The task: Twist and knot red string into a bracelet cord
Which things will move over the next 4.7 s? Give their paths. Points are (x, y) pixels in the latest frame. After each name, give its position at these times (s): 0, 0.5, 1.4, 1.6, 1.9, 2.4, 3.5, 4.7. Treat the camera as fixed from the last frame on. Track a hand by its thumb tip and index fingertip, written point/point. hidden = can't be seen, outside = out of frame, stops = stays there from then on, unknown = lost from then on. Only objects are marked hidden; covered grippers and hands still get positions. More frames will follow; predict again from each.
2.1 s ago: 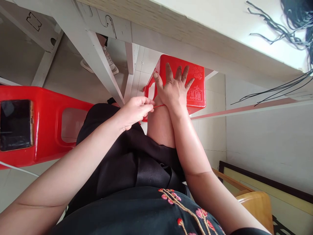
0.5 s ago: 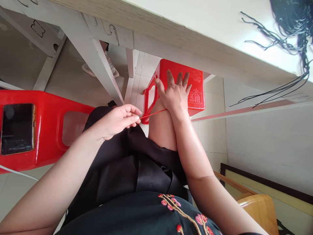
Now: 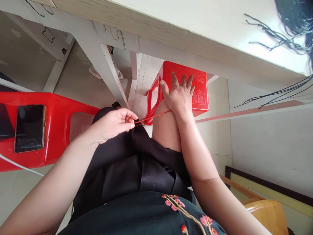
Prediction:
red string: (152, 117) (152, 116) (148, 114) (148, 114) (147, 114) (146, 114) (150, 115) (177, 111)
left hand: (136, 127)/(137, 120) (134, 123)/(134, 120) (131, 115)/(132, 111) (130, 113)/(132, 111) (134, 120)/(132, 116) (130, 113)/(133, 107) (135, 111)/(139, 111) (172, 111)/(170, 113)
right hand: (161, 79)/(173, 73) (161, 80)/(174, 73) (163, 80)/(175, 74) (163, 80)/(175, 74) (163, 80)/(175, 75) (162, 82)/(175, 76) (164, 83)/(175, 77) (192, 79)/(181, 77)

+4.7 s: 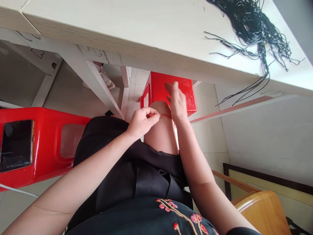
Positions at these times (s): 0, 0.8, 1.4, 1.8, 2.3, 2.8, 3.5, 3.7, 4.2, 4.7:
red string: (164, 116) (157, 130) (159, 135) (158, 134) (159, 137) (157, 139) (158, 139) (156, 138) (155, 138) (167, 134)
left hand: (159, 116)/(158, 118) (157, 131)/(153, 135) (159, 135)/(154, 139) (157, 137)/(153, 140) (156, 137)/(153, 141) (155, 143)/(154, 143) (157, 139)/(153, 142) (154, 138)/(148, 141) (154, 138)/(144, 144) (152, 139)/(146, 141)
right hand: (173, 86)/(165, 84) (162, 132)/(157, 134) (162, 138)/(160, 139) (164, 139)/(163, 142) (164, 141)/(163, 141) (164, 139)/(164, 142) (157, 141)/(159, 144) (156, 143)/(160, 145) (160, 138)/(164, 145) (192, 131)/(194, 135)

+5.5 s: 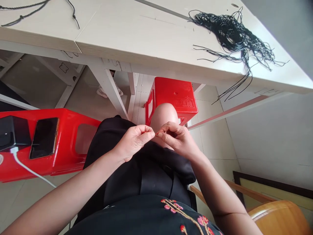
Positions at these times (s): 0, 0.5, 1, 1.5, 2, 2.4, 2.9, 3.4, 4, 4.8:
red string: (156, 135) (156, 131) (158, 119) (160, 120) (158, 115) (158, 116) (154, 122) (163, 131) (164, 125) (168, 132)
left hand: (157, 133)/(152, 137) (159, 133)/(155, 136) (153, 124)/(146, 129) (150, 121)/(140, 129) (155, 121)/(149, 125) (154, 122)/(150, 125) (135, 126)/(135, 121) (155, 145)/(158, 133) (159, 127)/(160, 126) (162, 132)/(161, 137)
right hand: (159, 134)/(159, 138) (158, 128)/(158, 133) (154, 130)/(153, 131) (156, 133)/(154, 132) (152, 130)/(151, 126) (151, 126)/(152, 134) (181, 115)/(186, 123) (179, 122)/(181, 127) (160, 127)/(160, 135) (174, 127)/(171, 132)

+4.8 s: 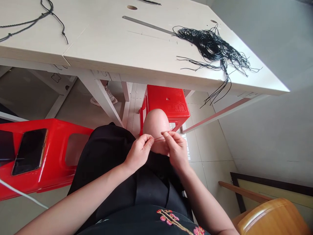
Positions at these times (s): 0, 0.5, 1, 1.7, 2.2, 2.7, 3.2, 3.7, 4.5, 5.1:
red string: (159, 138) (164, 146) (159, 148) (156, 137) (154, 132) (152, 130) (153, 126) (152, 123) (151, 120) (151, 120)
left hand: (153, 138)/(153, 143) (155, 146)/(154, 153) (156, 146)/(155, 153) (153, 135)/(152, 139) (152, 131)/(151, 135) (150, 129)/(150, 134) (149, 126)/(149, 129) (148, 123)/(148, 125) (147, 120)/(147, 122) (147, 119)/(147, 122)
right hand: (164, 133)/(163, 138) (184, 137)/(185, 141) (164, 145)/(169, 128) (157, 123)/(164, 111) (154, 116)/(161, 105) (150, 110)/(159, 99) (149, 106)/(159, 95) (145, 100)/(156, 91) stops

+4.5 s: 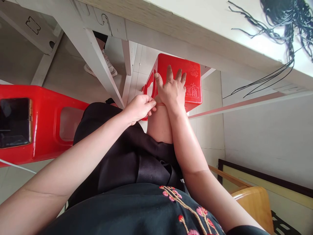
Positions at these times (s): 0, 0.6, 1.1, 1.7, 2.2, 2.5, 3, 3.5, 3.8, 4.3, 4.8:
red string: (159, 104) (159, 104) (158, 104) (157, 104) (154, 106) (154, 105) (150, 107) (150, 110) (148, 110) (144, 114) (143, 112)
left hand: (154, 103)/(155, 106) (155, 102)/(155, 106) (155, 102)/(154, 107) (153, 100)/(153, 104) (150, 110)/(148, 105) (150, 108)/(146, 105) (141, 109)/(140, 106) (139, 115)/(137, 113) (135, 113)/(133, 110) (127, 115)/(127, 117) (121, 117)/(121, 110)

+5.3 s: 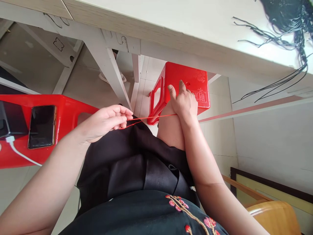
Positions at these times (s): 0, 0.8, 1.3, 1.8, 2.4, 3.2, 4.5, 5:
red string: (148, 117) (149, 115) (149, 114) (160, 116) (173, 114) (178, 76) outside outside
left hand: (129, 120)/(132, 116) (126, 113)/(127, 110) (127, 116)/(127, 113) (153, 117)/(153, 111) (172, 115)/(173, 117) (185, 80)/(175, 81) unknown
right hand: (169, 85)/(181, 81) (169, 84)/(181, 82) (170, 85)/(181, 83) (169, 85)/(178, 82) (169, 83)/(177, 77) (178, 80)/(173, 77) outside outside

